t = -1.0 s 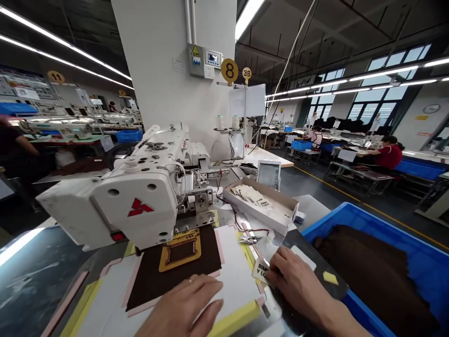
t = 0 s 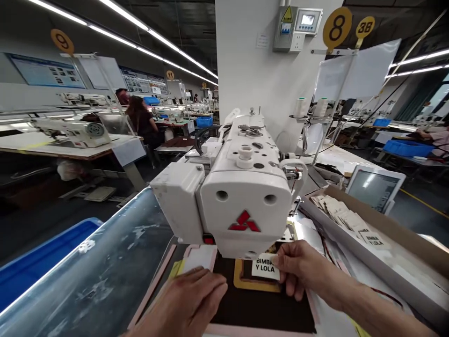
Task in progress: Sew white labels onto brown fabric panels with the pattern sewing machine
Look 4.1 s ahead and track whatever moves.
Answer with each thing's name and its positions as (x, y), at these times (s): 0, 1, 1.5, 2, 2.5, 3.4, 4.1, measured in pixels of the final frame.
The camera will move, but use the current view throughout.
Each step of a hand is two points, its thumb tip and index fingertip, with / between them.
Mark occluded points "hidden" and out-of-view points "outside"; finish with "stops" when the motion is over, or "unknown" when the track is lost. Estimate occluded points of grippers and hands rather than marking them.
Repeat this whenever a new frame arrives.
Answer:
white BIMBA Y LOLA label: (265, 267) (256, 269) (255, 270) (248, 273) stops
left hand: (225, 289)/(231, 290) (236, 314)/(251, 281) (239, 317)/(252, 285) (237, 316)/(253, 281) (235, 303)/(247, 272) (239, 310)/(249, 276) (232, 300)/(243, 275)
right hand: (268, 261)/(281, 272) (271, 254)/(274, 264) (269, 282)/(258, 274) (256, 283)/(247, 274) (256, 283)/(250, 281) (256, 298)/(244, 280) (252, 305)/(245, 281)

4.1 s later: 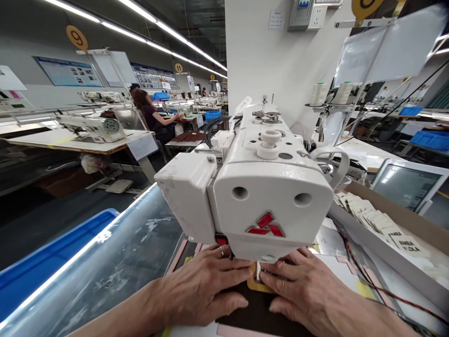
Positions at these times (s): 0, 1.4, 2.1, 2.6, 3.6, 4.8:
left hand: (246, 301)/(258, 275) (239, 280)/(248, 267) (239, 278)/(248, 267) (238, 278)/(248, 266) (243, 288)/(255, 273) (233, 306)/(249, 272)

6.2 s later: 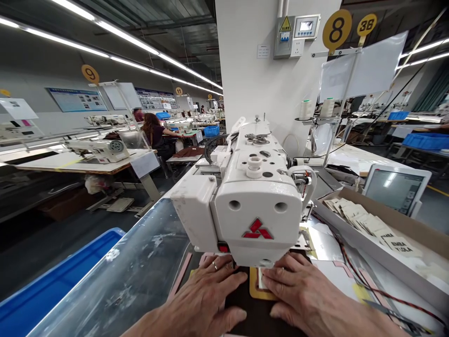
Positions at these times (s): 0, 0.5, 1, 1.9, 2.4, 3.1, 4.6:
white BIMBA Y LOLA label: (264, 278) (264, 279) (264, 280) (264, 279) (264, 280) hidden (248, 276)
left hand: (232, 315)/(250, 284) (234, 316)/(251, 285) (234, 313)/(252, 282) (234, 313)/(251, 281) (234, 314)/(251, 282) (240, 288)/(248, 275) (225, 325)/(234, 284)
right hand: (269, 313)/(260, 290) (270, 312)/(262, 291) (270, 313)/(261, 288) (270, 312)/(262, 291) (271, 314)/(259, 287) (272, 288)/(263, 275) unknown

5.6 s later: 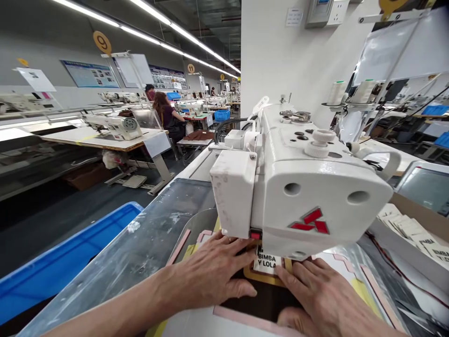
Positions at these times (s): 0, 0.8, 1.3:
left hand: (259, 292)/(259, 265) (256, 272)/(265, 267) (251, 293)/(264, 265)
right hand: (277, 315)/(277, 272) (318, 306)/(308, 288) (331, 316)/(315, 295)

